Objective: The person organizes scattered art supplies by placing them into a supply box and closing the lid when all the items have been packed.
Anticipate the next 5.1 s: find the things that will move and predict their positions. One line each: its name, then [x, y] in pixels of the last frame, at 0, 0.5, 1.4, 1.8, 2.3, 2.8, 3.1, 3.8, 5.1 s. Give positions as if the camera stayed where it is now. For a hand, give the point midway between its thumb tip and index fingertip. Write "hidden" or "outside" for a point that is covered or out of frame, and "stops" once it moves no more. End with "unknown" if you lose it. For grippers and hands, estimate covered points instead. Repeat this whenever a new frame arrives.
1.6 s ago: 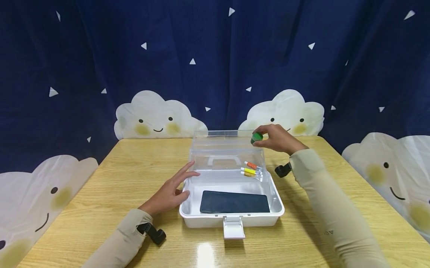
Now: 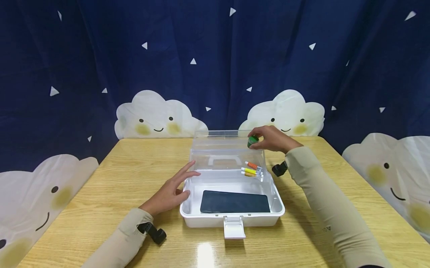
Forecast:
right hand: [251, 143] [251, 143] [251, 144] [251, 144] [255, 142] [265, 143] [272, 145] [283, 153] [300, 162]

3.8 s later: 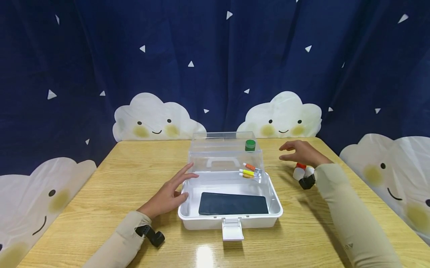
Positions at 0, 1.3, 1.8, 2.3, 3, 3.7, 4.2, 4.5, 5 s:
red paint pot: [300, 165] hidden hidden hidden hidden [298, 162] [298, 164] [297, 163] [296, 157]
right hand: [281, 154] [297, 162] [298, 162] [297, 162] [297, 162] [297, 161] [298, 161] [298, 161] [295, 153]

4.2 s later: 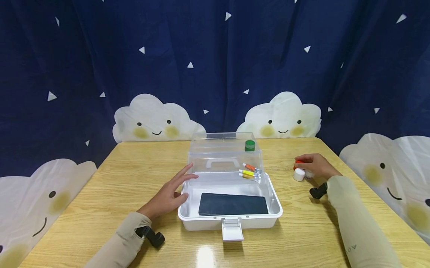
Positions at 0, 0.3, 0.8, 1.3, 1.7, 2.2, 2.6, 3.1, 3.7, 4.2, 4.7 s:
red paint pot: [298, 164] [297, 163] [295, 157] [285, 145] [277, 137] [268, 133] [259, 132] [246, 134] [237, 141] [235, 145] [234, 146]
right hand: [297, 161] [298, 161] [295, 153] [285, 141] [276, 134] [268, 131] [258, 129] [245, 132] [236, 139] [233, 144] [232, 144]

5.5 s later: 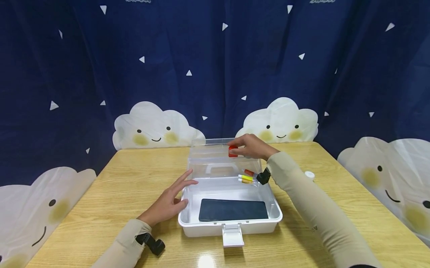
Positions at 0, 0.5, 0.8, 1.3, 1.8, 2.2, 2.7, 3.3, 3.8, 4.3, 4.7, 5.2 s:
white paint pot: [310, 176] [310, 176] [310, 176] [310, 176] [310, 176] [310, 176] [308, 176] [308, 175] [308, 175] [308, 172] [302, 163] [288, 150]
right hand: [230, 150] [235, 147] [247, 143] [272, 147] [295, 158] [304, 167] [306, 173] [307, 174] [307, 174] [307, 170] [302, 162] [287, 149]

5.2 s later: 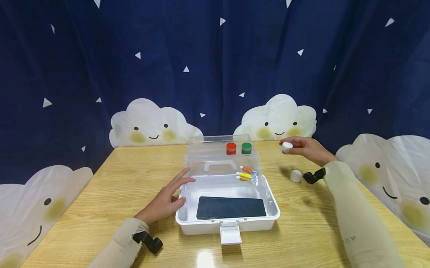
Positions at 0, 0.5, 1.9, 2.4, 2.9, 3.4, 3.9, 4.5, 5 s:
white paint pot: [286, 147] [265, 138] [222, 142] [217, 145] [216, 147] [216, 148] stops
right hand: [285, 147] [264, 137] [221, 143] [216, 146] stops

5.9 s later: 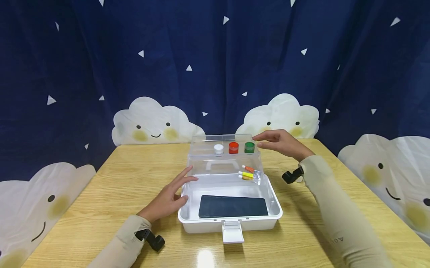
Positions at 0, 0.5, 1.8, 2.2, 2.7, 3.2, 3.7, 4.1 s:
white paint pot: [301, 173] [301, 173] [298, 176] [298, 176] [298, 175] [297, 168] [287, 150] [275, 138]
right hand: [259, 142] [284, 151] [298, 172] [299, 173] [299, 173] [298, 166] [288, 148] [275, 137]

